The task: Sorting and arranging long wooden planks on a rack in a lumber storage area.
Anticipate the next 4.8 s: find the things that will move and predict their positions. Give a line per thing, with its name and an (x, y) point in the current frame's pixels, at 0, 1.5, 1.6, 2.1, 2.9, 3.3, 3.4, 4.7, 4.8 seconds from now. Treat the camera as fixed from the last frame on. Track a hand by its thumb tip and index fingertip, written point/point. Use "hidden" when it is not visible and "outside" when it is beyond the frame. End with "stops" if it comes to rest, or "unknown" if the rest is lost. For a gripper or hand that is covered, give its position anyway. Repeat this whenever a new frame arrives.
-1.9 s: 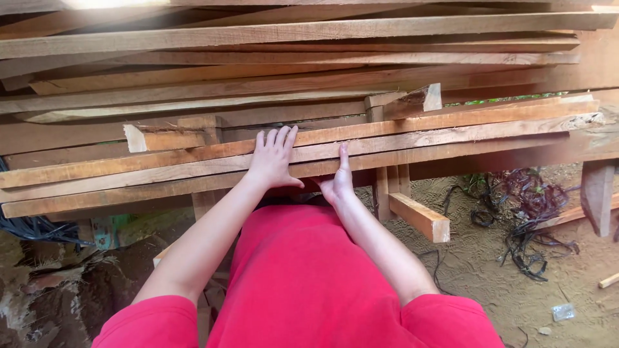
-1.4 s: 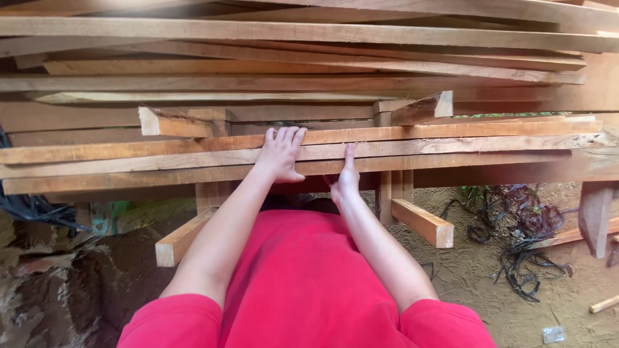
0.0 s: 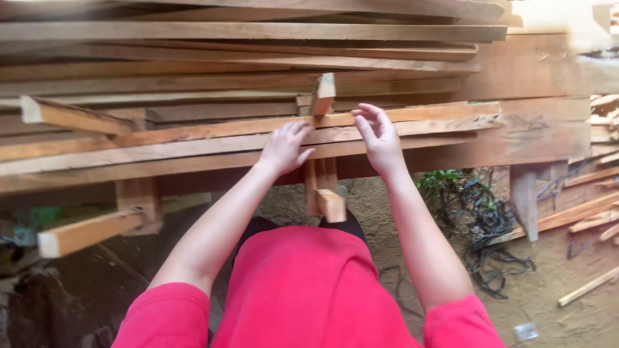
bundle of long wooden planks: (237, 145) (319, 138) (321, 139) (304, 149) (317, 145) (330, 142) stops
left hand: (311, 150)/(312, 130) (401, 148)/(388, 105) (404, 149)/(393, 106) (407, 140)/(390, 109) (408, 141)/(391, 108) (404, 140)/(389, 107) (405, 142)/(389, 109) (408, 138)/(391, 107) (409, 138)/(391, 107)
right hand: (358, 121)/(360, 105) (445, 123)/(450, 100) (466, 104)/(472, 92) (447, 109)/(445, 109) (462, 104)/(458, 106) (468, 101)/(462, 102) (471, 100)/(464, 101) (432, 142)/(427, 141) (432, 141)/(427, 140)

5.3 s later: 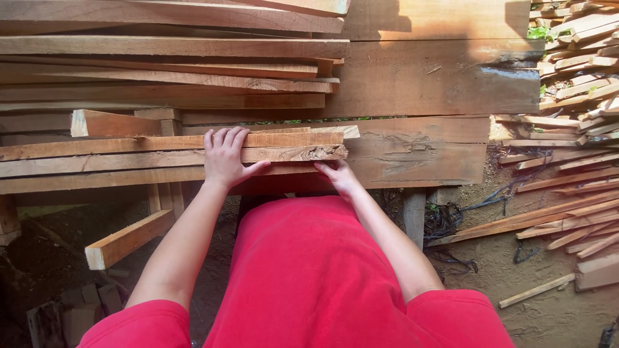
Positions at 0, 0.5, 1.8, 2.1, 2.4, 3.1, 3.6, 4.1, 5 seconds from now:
right hand: (318, 165)/(322, 159) (371, 139)/(348, 132) (341, 145)/(334, 145) (324, 151)/(314, 151) (325, 152)/(314, 152) (332, 150)/(324, 149) (335, 147)/(326, 146) (339, 143)/(328, 141) (318, 124)/(320, 123)

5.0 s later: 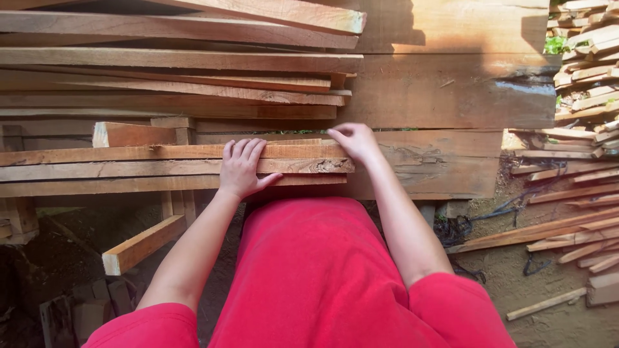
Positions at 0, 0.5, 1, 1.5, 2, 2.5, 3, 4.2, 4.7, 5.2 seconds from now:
left hand: (281, 174)/(266, 139) (282, 173)/(266, 139) (284, 177)/(267, 143) (283, 179)/(267, 146) (282, 175)/(267, 142) (282, 177)/(265, 143) (275, 193)/(268, 144) stops
right hand: (329, 134)/(331, 132) (317, 141)/(318, 143) (321, 147)/(322, 148) (317, 143)/(319, 141) (338, 143)/(339, 142) (361, 123)/(350, 125) (362, 127)/(353, 128) (363, 135)/(353, 135) (360, 139)/(350, 130) (359, 136)/(348, 131)

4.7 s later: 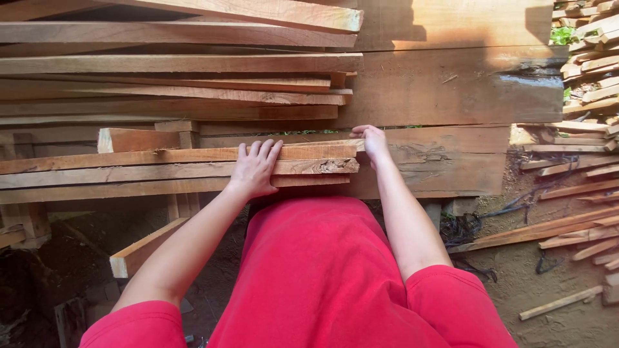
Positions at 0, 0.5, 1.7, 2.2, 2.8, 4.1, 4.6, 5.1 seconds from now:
left hand: (273, 190)/(279, 140) (277, 191)/(281, 142) (280, 187)/(285, 139) (281, 189)/(287, 141) (283, 187)/(287, 138) (283, 185)/(287, 135) (292, 194)/(289, 138) (171, 168)/(182, 187)
right hand: (364, 137)/(353, 129) (363, 135)/(352, 130) (354, 150)/(349, 150) (397, 132)/(380, 146) (366, 120)/(356, 134) (353, 133)/(343, 132) (358, 132)/(346, 136) (368, 129)/(357, 131)

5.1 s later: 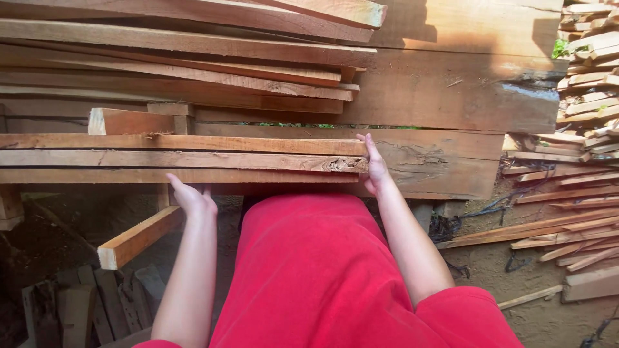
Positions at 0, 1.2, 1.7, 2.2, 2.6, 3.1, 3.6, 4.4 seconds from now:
bundle of long wooden planks: (182, 159) (122, 158) (128, 157) (78, 162) (75, 154) (59, 158) (61, 158) (63, 162)
left hand: (165, 163)/(174, 182) (130, 189)/(76, 142) (115, 182)/(99, 134) (63, 174)/(70, 176) (28, 154)/(85, 175) (4, 154)/(66, 166) (1, 151)/(52, 166) outside/(47, 166)
right hand: (371, 135)/(359, 135) (210, 186)/(212, 135) (204, 181)/(201, 135) (70, 173)/(71, 162) (62, 148)/(111, 138) (61, 151)/(113, 142) (65, 194)/(61, 133) (85, 193)/(68, 136)

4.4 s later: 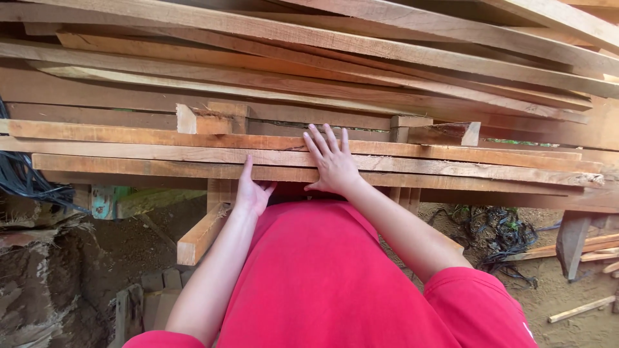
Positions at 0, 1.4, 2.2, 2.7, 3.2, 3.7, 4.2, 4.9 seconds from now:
bundle of long wooden planks: (295, 159) (307, 163) (303, 159) (304, 161) (302, 161) (305, 159) (307, 159) (299, 154)
left hand: (249, 149)/(254, 162) (234, 156)/(247, 160) (266, 163)/(259, 179) (266, 167)/(263, 184) (265, 168)/(260, 182) (307, 188)/(293, 154) (284, 174)/(297, 135) (283, 143)/(291, 161)
right hand: (308, 190)/(306, 134) (397, 175)/(381, 169) (355, 180)/(344, 189) (331, 185)/(331, 172) (330, 186)/(331, 170) (341, 188)/(346, 136) (341, 186)/(342, 137) (314, 146)/(333, 148)

